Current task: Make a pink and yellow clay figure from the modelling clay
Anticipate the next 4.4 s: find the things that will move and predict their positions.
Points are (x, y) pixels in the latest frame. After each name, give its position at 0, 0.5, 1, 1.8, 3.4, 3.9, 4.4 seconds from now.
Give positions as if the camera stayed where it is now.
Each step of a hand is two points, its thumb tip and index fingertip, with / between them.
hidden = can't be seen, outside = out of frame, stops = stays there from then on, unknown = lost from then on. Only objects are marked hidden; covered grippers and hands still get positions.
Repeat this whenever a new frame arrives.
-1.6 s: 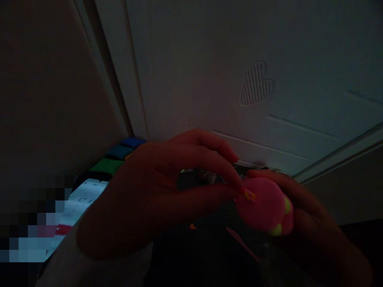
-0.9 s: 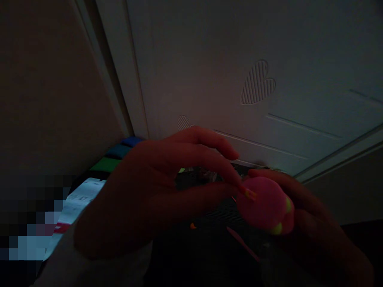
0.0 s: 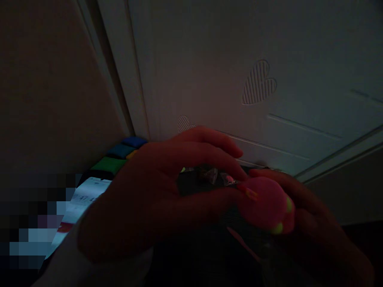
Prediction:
pink and yellow clay cake with candle: (266, 205) (265, 206) (265, 205) (264, 206) hidden (218, 169) (214, 175)
right hand: (279, 221)/(262, 180) (273, 217)/(259, 178) (289, 216)/(259, 175) (282, 218)/(261, 177) (218, 180)/(221, 155) (214, 183)/(217, 159) (215, 196)/(215, 164)

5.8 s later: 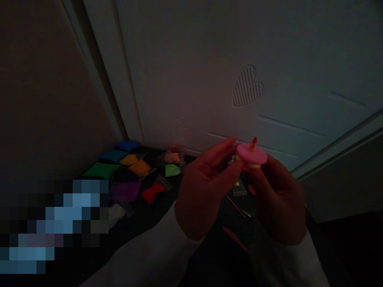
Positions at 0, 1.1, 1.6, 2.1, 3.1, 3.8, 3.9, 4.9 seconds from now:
pink and yellow clay cake with candle: (251, 156) (206, 209) (205, 211) (207, 211) (205, 216) stops
small orange clay piece: hidden (190, 232) (193, 223) (195, 222) hidden hidden (185, 212) hidden
left hand: (242, 163)/(238, 138) (188, 215)/(189, 211) (193, 226)/(195, 223) (196, 222)/(200, 211) (194, 213)/(188, 212) (190, 207)/(189, 201) (193, 212)/(186, 209) (181, 199)/(178, 201)
right hand: (247, 171)/(251, 150) (207, 215)/(205, 201) (207, 221)/(205, 204) (209, 222)/(208, 203) (205, 228)/(205, 205) stops

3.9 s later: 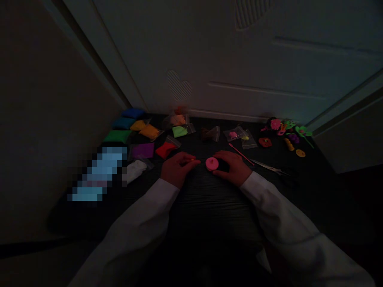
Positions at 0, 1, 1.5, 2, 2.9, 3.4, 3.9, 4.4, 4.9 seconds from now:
small orange clay piece: (192, 160) hidden hidden hidden (227, 190) (242, 208) (212, 166) (200, 150) (197, 147)
left hand: (200, 161)/(195, 160) (188, 150)/(186, 153) (190, 152)/(191, 150) (190, 151)/(190, 150) (232, 192)/(236, 189) (248, 210)/(241, 210) (194, 142)/(191, 139) (205, 153)/(201, 153) (192, 143)/(192, 144)
right hand: (214, 174)/(213, 157) (214, 174)/(213, 157) (214, 174)/(213, 158) (220, 171)/(218, 154) (252, 139)/(249, 136) (250, 140)/(247, 137) (251, 140)/(248, 137) (260, 136)/(258, 134) (269, 133)/(266, 134)

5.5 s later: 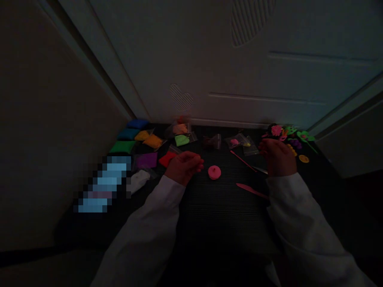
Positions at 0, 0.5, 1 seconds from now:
small orange clay piece: (199, 156) (204, 165) (211, 177)
left hand: (202, 158)/(196, 157) (211, 169)/(211, 164) (216, 182)/(212, 178)

